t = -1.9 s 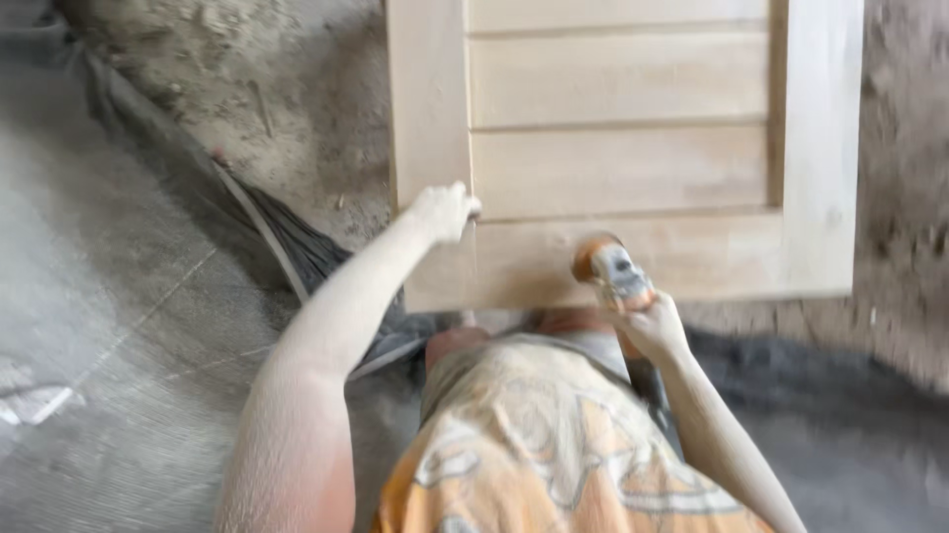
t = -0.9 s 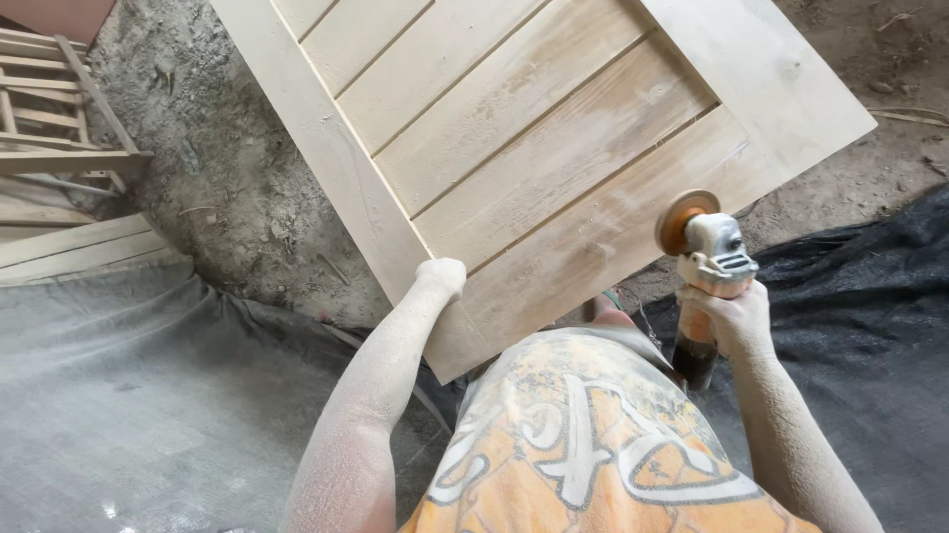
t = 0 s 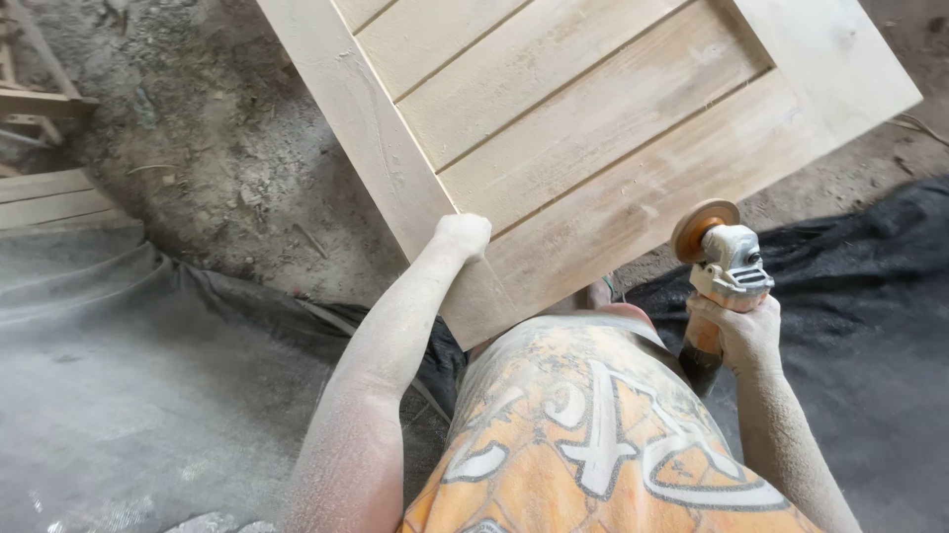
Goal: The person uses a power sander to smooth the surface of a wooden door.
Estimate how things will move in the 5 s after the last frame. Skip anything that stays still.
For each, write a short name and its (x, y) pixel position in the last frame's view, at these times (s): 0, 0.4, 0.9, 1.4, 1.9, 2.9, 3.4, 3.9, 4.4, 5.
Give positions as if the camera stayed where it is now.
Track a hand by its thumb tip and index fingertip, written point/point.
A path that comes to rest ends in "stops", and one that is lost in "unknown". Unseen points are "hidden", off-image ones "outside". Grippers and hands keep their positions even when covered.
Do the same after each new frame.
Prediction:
orange angle grinder with sanding disc: (724, 289) (692, 331) (535, 300) (603, 238) (749, 147) (554, 268) (456, 310) (551, 259) (497, 287) (499, 282)
left hand: (472, 244)/(474, 245) (469, 239)/(465, 229) (381, 272)/(356, 253) (410, 198)/(373, 191) (410, 193)/(372, 185) (410, 207)/(387, 150) (398, 232)/(387, 160) stops
right hand: (694, 302)/(708, 279) (663, 352)/(676, 330) (529, 322)/(540, 306) (602, 260)/(613, 257) (731, 176)/(752, 167) (532, 291)/(550, 280) (446, 334)/(466, 320) (535, 289)/(555, 273) (485, 309)/(497, 305) (492, 314)/(506, 302)

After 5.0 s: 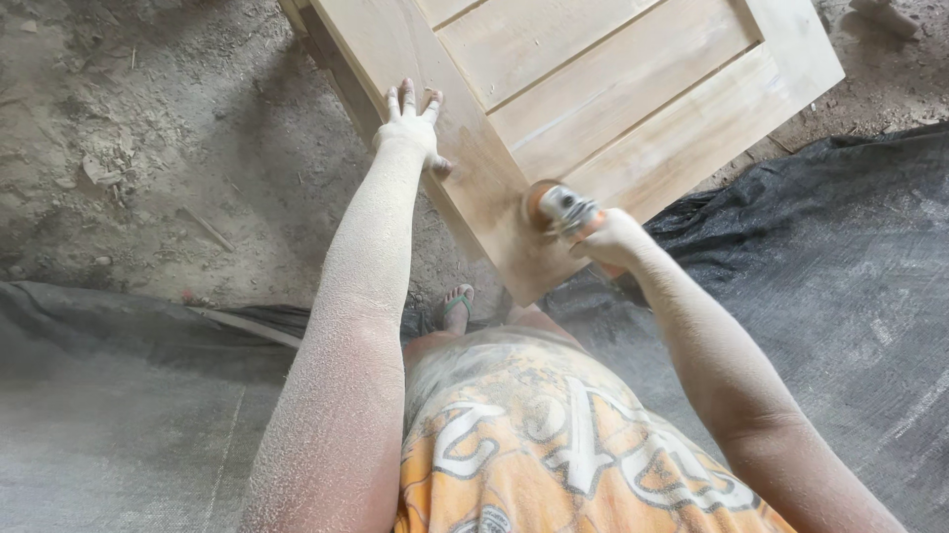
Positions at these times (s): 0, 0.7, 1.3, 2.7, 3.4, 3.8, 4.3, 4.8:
orange angle grinder with sanding disc: (578, 222) (554, 279) (548, 277) (615, 272) (585, 294) (581, 297) (586, 284) (637, 260)
left hand: (450, 172)/(436, 89) (449, 171)/(436, 88) (451, 177)/(437, 90) (452, 173)/(436, 88) (451, 171)/(433, 90) (451, 172)/(433, 90) (453, 172)/(435, 92) (485, 160)/(436, 105)
right hand: (576, 254)/(583, 243) (547, 311)/(557, 295) (544, 306)/(554, 288) (585, 300)/(594, 290) (571, 318)/(584, 299) (564, 315)/(572, 300) (558, 320)/(562, 301) (621, 288)/(631, 273)

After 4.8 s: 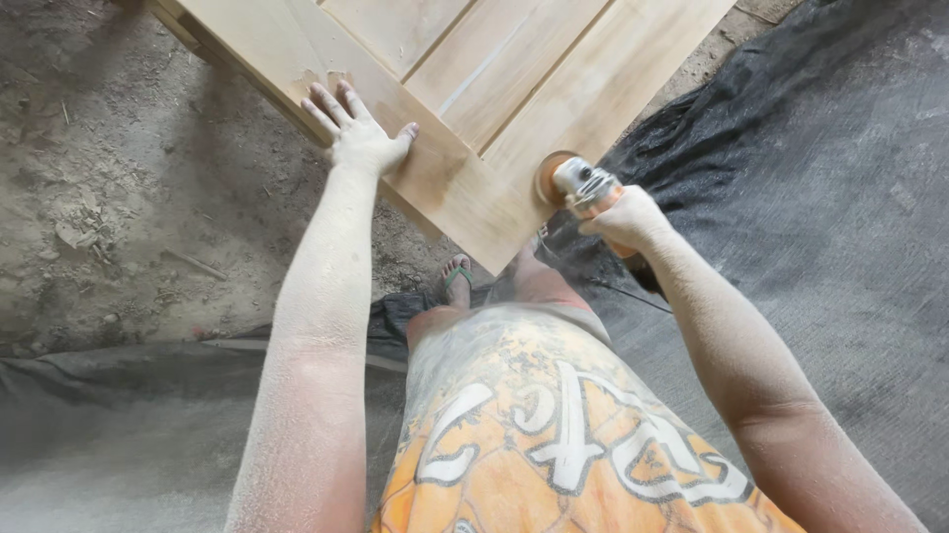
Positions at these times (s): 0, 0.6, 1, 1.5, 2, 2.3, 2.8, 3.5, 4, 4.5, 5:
orange angle grinder with sanding disc: (598, 198) (692, 63) outside (588, 108) (610, 95) outside outside (562, 132) (629, 75) outside (726, 3)
left hand: (412, 133)/(344, 88) (415, 92)/(334, 81) (409, 89)/(335, 82) (406, 91)/(337, 83) (398, 96)/(338, 81) (400, 93)/(339, 75) (400, 92)/(340, 79) (391, 93)/(332, 78) (396, 97)/(341, 80) stops
right hand: (586, 233)/(596, 214) (675, 87)/(686, 71) outside (591, 133)/(600, 134) (609, 125)/(616, 115) (679, 29)/(686, 24) outside (559, 174)/(568, 160) (617, 113)/(631, 103) outside (697, 28)/(704, 10)

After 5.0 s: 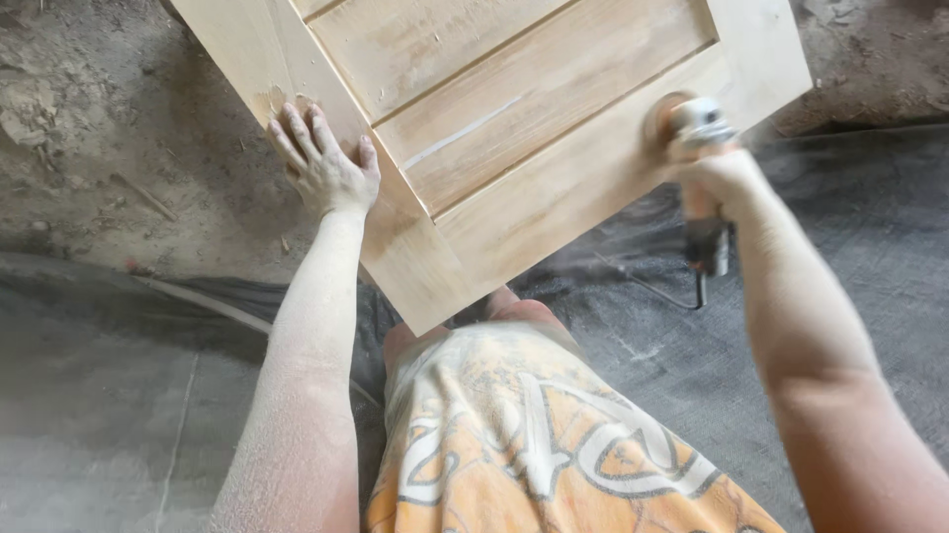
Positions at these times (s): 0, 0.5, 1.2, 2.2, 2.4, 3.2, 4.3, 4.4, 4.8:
orange angle grinder with sanding disc: (703, 158) (489, 300) (717, 153) (629, 240) (521, 286) (725, 184) (504, 296) (492, 308) (626, 241)
right hand: (670, 172)/(685, 154) (486, 316)/(493, 297) (697, 175)/(713, 162) (607, 262)/(621, 238) (512, 309)/(522, 291) (708, 193)/(713, 197) (505, 308)/(507, 305) (492, 336)/(496, 313) (607, 273)/(612, 251)

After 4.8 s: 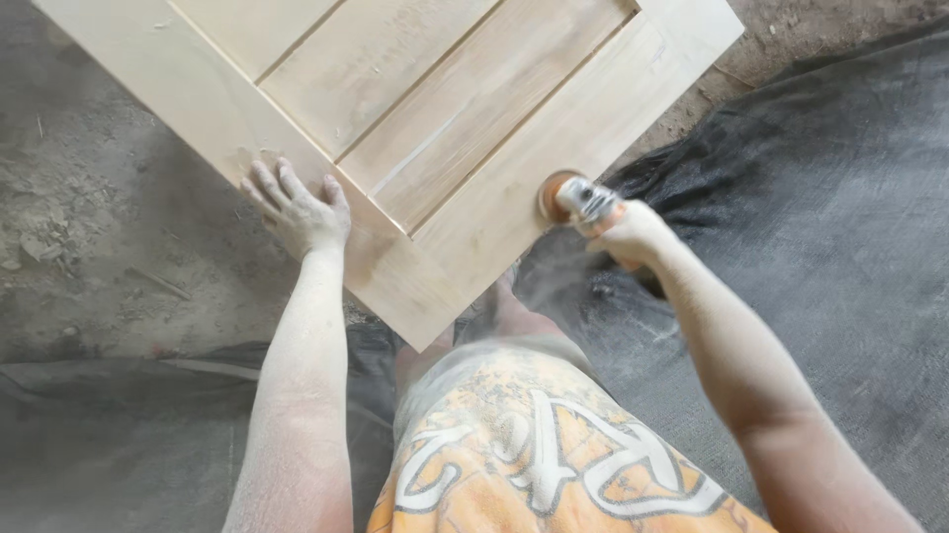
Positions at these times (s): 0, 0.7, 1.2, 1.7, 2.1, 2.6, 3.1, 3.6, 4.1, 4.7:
orange angle grinder with sanding disc: (599, 213) (735, 40) (586, 160) (454, 320) (561, 212) (716, 59) (607, 132) (452, 333) (538, 253) (559, 172)
left hand: (324, 179)/(269, 159) (332, 174)/(279, 163) (326, 182)/(272, 161) (331, 216)/(281, 170) (359, 223)/(317, 189) (426, 351)/(412, 314) (390, 496)/(387, 476) (298, 457)/(289, 451) (324, 485)/(320, 480) (331, 405)/(336, 397)
right hand: (588, 248)/(589, 225) (704, 35)/(716, 29) (578, 195)/(582, 175) (463, 349)/(463, 325) (553, 251)/(564, 231) (687, 68)/(700, 54) (585, 154)/(596, 148) (452, 374)/(460, 352) (515, 270)/(536, 252) (565, 210)/(567, 202)

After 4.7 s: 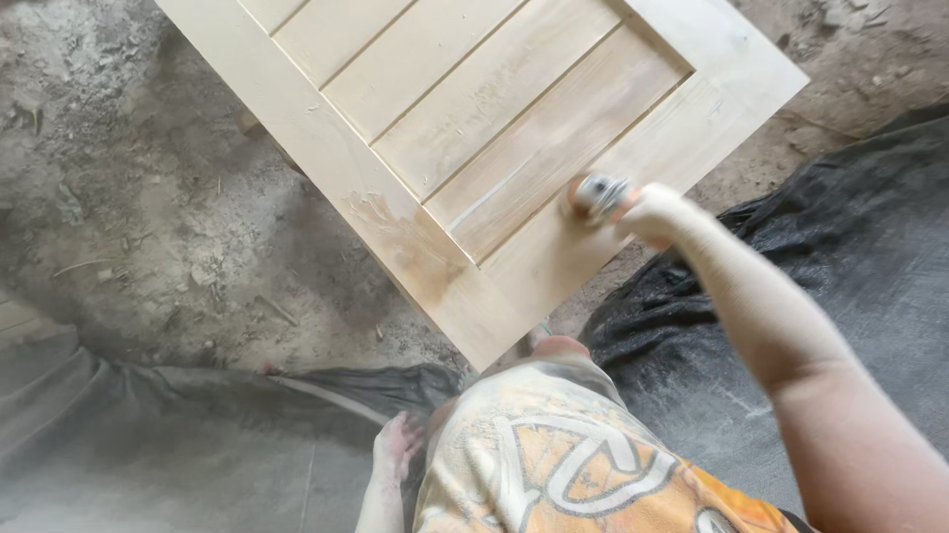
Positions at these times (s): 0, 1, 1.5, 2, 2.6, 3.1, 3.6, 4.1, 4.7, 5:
orange angle grinder with sanding disc: (617, 203) (543, 299) (580, 406) (739, 519) (864, 325) (564, 163) (553, 95) (646, 14) (533, 87) (504, 137)
left hand: (401, 407)/(407, 403) (410, 434)/(403, 426) (407, 491)/(411, 494) (509, 450)/(526, 405) (531, 336)/(530, 320) (427, 214)/(406, 198) (409, 184)/(371, 184) (413, 191)/(379, 184) (403, 194)/(377, 185) (401, 195)/(378, 183)
right hand: (622, 237)/(625, 230) (543, 324)/(550, 310) (556, 423)/(563, 398) (748, 521)/(737, 472) (822, 341)/(843, 324) (559, 199)/(568, 185) (546, 116)/(554, 102) (630, 37)/(639, 24) (531, 113)/(538, 96) (508, 162)/(518, 144)

